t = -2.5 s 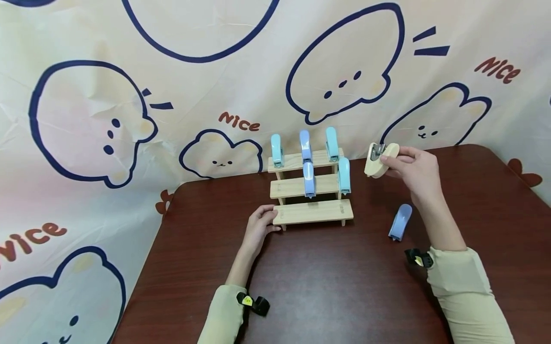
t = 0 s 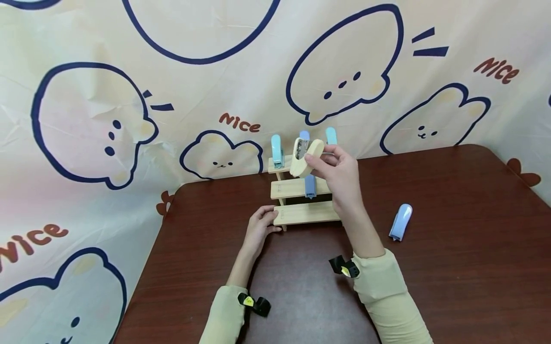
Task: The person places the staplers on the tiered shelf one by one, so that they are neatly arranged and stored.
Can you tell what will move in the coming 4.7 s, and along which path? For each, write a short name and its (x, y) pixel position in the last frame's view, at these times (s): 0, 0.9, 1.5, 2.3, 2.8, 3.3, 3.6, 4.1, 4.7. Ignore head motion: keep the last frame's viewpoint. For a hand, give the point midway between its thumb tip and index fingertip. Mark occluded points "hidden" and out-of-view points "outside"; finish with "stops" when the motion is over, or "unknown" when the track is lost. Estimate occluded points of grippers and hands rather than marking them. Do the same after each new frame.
cream stapler: (306, 158) (289, 172) (285, 182) stops
right hand: (305, 151) (284, 169) (276, 179) (278, 179) (278, 175) (277, 175) (277, 175) (286, 174) (361, 168)

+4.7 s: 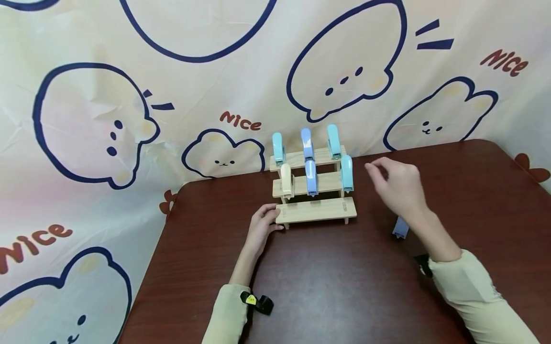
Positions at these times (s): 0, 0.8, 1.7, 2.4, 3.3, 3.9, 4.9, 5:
periwinkle blue stapler: (402, 226) (402, 226) (395, 215) (392, 209) (384, 196) (368, 201) (355, 205) (355, 205)
right hand: (363, 166) (397, 193) (389, 205) (384, 204) (380, 187) (366, 193) (352, 199) (352, 200)

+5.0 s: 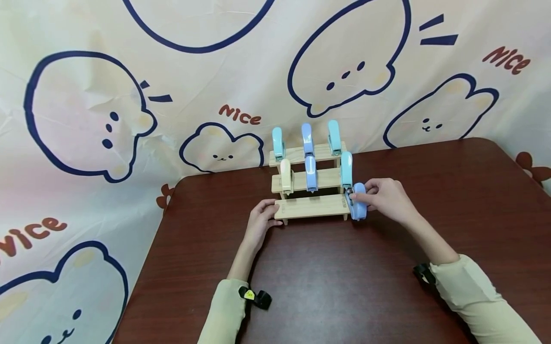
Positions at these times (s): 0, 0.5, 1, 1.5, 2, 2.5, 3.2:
periwinkle blue stapler: (356, 202) (356, 201) (356, 201) (352, 206) (340, 207) (336, 207) (335, 204)
right hand: (352, 196) (350, 195) (348, 194) (344, 201) (332, 201) stops

